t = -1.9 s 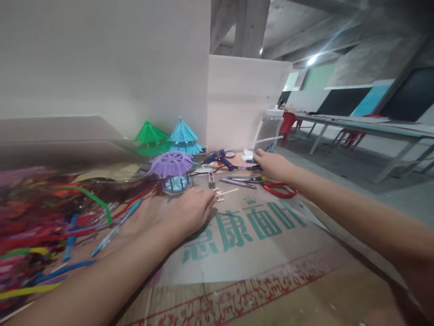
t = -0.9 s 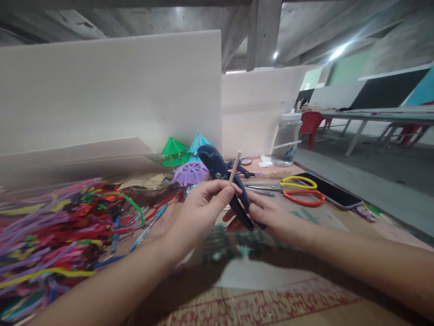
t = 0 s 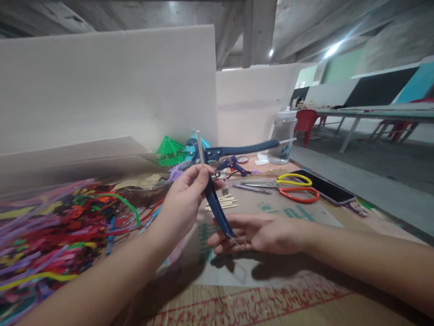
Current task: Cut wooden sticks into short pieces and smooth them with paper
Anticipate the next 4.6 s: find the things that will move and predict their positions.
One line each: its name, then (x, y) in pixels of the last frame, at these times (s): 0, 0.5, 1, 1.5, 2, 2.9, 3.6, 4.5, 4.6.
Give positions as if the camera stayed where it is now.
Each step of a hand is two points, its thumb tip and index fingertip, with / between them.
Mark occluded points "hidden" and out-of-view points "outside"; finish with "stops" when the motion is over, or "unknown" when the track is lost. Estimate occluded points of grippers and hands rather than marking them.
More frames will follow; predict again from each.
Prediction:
blue pipe cutter: (209, 172) (250, 190) (252, 192) (253, 181) (248, 172) (247, 192) (252, 206) (252, 203) (249, 203)
thin wooden stick: (201, 151) (248, 197) (246, 189) (224, 164) (225, 159) (255, 190) (271, 211) (269, 206) (267, 205)
left hand: (216, 166)/(213, 174) (247, 206)/(247, 224) (255, 201)/(249, 217) (232, 179)/(234, 191) (215, 173)/(221, 180) (213, 201)/(230, 207) (216, 209)/(232, 224) stops
right hand: (254, 247)/(216, 224) (259, 275)/(213, 226) (249, 254)/(212, 221) (247, 222)/(234, 202) (254, 186)/(246, 160) (265, 195)/(249, 167) (264, 194)/(254, 170) stops

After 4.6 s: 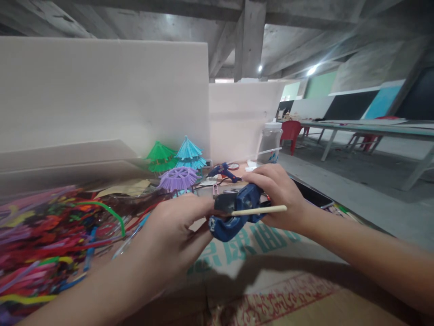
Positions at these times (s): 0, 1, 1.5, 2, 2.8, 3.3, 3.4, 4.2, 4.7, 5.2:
blue pipe cutter: (237, 210) (241, 211) (240, 211) (235, 202) (234, 195) (233, 199) (233, 192) (231, 199) (238, 198) (234, 203)
thin wooden stick: (253, 211) (257, 214) (255, 213) (244, 198) hidden hidden hidden hidden hidden hidden
thin wooden stick: hidden hidden hidden hidden hidden hidden hidden (213, 203) (210, 179) (226, 191)
left hand: (206, 218)/(220, 227) (208, 219)/(219, 232) (212, 219)/(219, 232) (210, 212)/(218, 222) (196, 217)/(196, 220) (202, 214)/(203, 220) (204, 216)/(203, 223) (205, 215)/(204, 219) (199, 191)/(199, 190) (207, 192)/(211, 197)
right hand: (251, 201)/(240, 179) (249, 203)/(240, 181) (251, 203)/(243, 186) (250, 202)/(236, 191) (239, 203)/(234, 190) (233, 209)/(228, 191) (232, 206)/(230, 187) (233, 209)/(229, 191) (236, 207)/(233, 190) (235, 212)/(231, 191)

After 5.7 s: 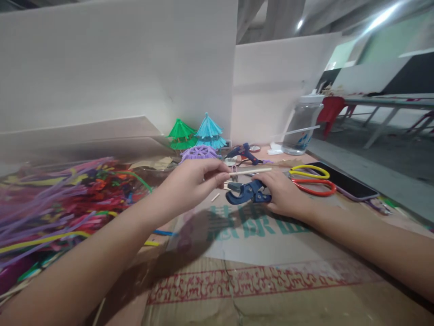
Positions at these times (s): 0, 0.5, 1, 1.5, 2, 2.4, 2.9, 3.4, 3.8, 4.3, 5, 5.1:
blue pipe cutter: (248, 192) (255, 188) (256, 193) (259, 188) (261, 198) (264, 201) (265, 201) (267, 199) (268, 204) (266, 208) stops
thin wooden stick: (250, 172) (255, 180) (265, 202) (270, 191) (276, 212) (280, 216) (281, 215) (280, 213) (283, 221) (284, 224) stops
left hand: (227, 175)/(228, 183) (230, 180)/(230, 187) (230, 191)/(235, 202) (238, 194)/(242, 200) (236, 197)/(230, 213) (239, 200)/(236, 217) (238, 202)/(234, 219) (238, 202)/(233, 219) (237, 207)/(231, 224) (235, 209)/(230, 225) stops
right hand: (261, 197)/(250, 181) (256, 196)/(253, 173) (259, 197)/(256, 175) (264, 190)/(259, 169) (266, 189)/(262, 170) (270, 186)/(265, 168) (273, 184)/(266, 168) (276, 183)/(268, 172) stops

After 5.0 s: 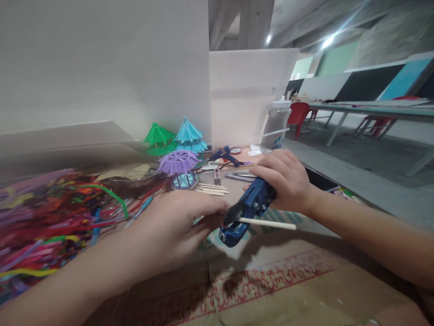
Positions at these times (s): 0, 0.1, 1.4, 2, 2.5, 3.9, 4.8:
blue pipe cutter: (247, 210) (247, 211) (243, 206) (242, 231) (235, 231) (233, 225) (231, 224)
thin wooden stick: (263, 223) (263, 224) (256, 212) (216, 191) (218, 180) hidden hidden
left hand: (217, 217)/(213, 234) (217, 217)/(211, 235) (217, 214)/(225, 227) (216, 195)/(216, 199) (218, 190)/(221, 180) (195, 190)/(196, 193) (206, 195)/(205, 199)
right hand: (252, 185)/(248, 173) (252, 185)/(247, 174) (254, 193)/(249, 185) (244, 205)/(238, 199) (242, 211)/(231, 203) (242, 210)/(229, 200) (242, 211)/(227, 200)

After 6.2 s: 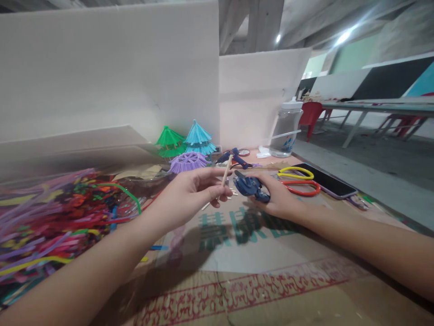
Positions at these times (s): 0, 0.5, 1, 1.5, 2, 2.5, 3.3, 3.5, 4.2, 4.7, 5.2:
blue pipe cutter: (250, 187) (249, 186) (247, 189) (247, 196) (248, 194) (266, 181) (270, 165) (268, 169) (253, 195) (251, 199) (252, 207)
thin wooden stick: (226, 175) (239, 172) (244, 179) (241, 182) (216, 158) (222, 196) (237, 191) (236, 188) (241, 173) (255, 206) (264, 222)
left hand: (227, 187)/(233, 174) (228, 190)/(237, 180) (224, 190)/(232, 185) (222, 183)/(227, 184) (219, 178)/(222, 179) (240, 205)/(240, 206) (220, 193)/(224, 195) (216, 191)/(215, 196) (223, 187)/(227, 186) (230, 192)/(230, 200) (227, 198)/(230, 213)
right hand: (249, 199)/(242, 178) (252, 195)/(245, 176) (251, 199)/(245, 179) (250, 203)/(242, 183) (249, 203)/(243, 182) (246, 203)/(246, 200) (248, 191)/(249, 187) (249, 192)/(247, 183) (256, 199)/(247, 177) (256, 198)/(248, 175) (258, 193)/(252, 174)

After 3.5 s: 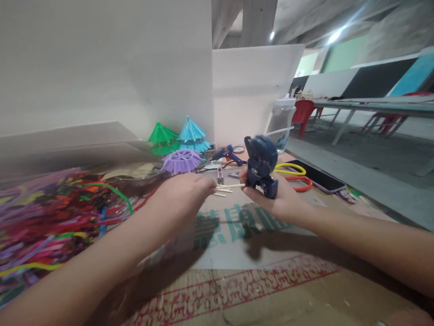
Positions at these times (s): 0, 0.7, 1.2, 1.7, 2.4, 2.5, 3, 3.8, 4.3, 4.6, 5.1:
blue pipe cutter: (262, 166) (247, 192) (245, 196) (246, 204) (249, 206) (249, 206) (250, 208) (250, 208) (249, 206) (248, 206) (249, 212)
thin wooden stick: (230, 186) (235, 170) (249, 203) (257, 218) (262, 224) (262, 223) (262, 226) (264, 224) (260, 217) (259, 214) (229, 202)
left hand: (210, 189)/(209, 194) (217, 184)/(221, 184) (224, 190)/(224, 198) (220, 196)/(224, 211) (218, 202)/(222, 218) (215, 202)/(222, 218) (214, 206)/(218, 222) (216, 210)/(220, 223) (214, 210)/(217, 223) (216, 210)/(219, 223) (220, 201)/(222, 209)
right hand: (243, 189)/(242, 180) (250, 196)/(241, 174) (250, 195)/(242, 172) (252, 190)/(246, 171) (256, 184)/(250, 171) (257, 184)/(251, 172) (257, 183)/(251, 174) (257, 183)/(250, 173) (258, 184)/(249, 175) (258, 189)/(252, 180) (256, 190)/(253, 188)

